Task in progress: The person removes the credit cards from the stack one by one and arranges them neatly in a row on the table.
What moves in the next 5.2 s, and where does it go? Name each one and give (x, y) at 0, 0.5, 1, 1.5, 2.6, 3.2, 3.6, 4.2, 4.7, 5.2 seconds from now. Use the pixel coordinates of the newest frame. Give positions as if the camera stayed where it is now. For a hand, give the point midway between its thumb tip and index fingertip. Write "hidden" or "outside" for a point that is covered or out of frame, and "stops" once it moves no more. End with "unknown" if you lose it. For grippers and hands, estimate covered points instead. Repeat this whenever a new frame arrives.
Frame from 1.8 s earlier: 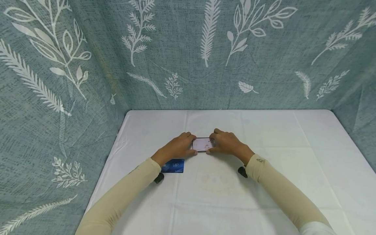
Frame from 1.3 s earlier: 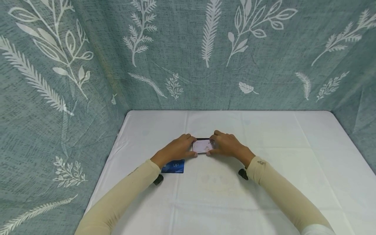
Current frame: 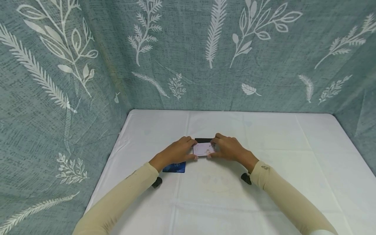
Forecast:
pale pink card: (203, 149) (204, 150) (204, 152) (203, 153) (202, 156) (202, 157) (201, 158) (200, 159) stops
left hand: (190, 150) (189, 151) (189, 152) (189, 154) (188, 157) (188, 158) (187, 159) stops
right hand: (202, 150) (202, 150) (202, 152) (201, 153) (200, 156) (200, 157) (199, 158) stops

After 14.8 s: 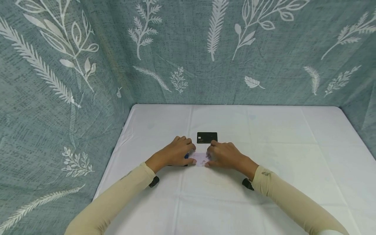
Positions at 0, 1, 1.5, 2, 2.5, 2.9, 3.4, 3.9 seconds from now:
left hand: (188, 154) (190, 143) (191, 139) stops
right hand: (199, 157) (203, 147) (205, 142) stops

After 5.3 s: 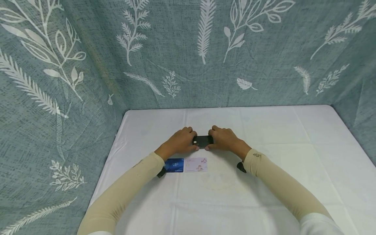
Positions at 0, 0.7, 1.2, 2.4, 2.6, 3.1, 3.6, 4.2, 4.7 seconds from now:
black chip card: (203, 142) (204, 143) (204, 144) (207, 145) (207, 146) (209, 147) (211, 149) (212, 151) (213, 151)
left hand: (190, 142) (190, 143) (191, 144) (193, 147) (193, 147) (195, 148) (196, 149) (198, 151) (198, 151)
right hand: (200, 142) (200, 143) (201, 143) (204, 146) (205, 146) (206, 148) (207, 149) (209, 151) (210, 151)

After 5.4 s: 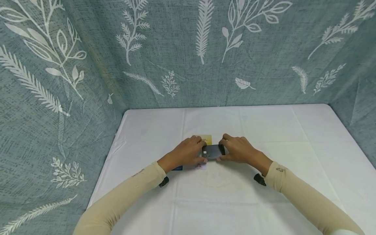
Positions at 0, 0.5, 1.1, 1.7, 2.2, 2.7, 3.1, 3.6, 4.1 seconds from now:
black chip card: (213, 151) (214, 153) (216, 155) (217, 156) stops
left hand: (199, 152) (200, 154) (201, 156) (202, 157) stops

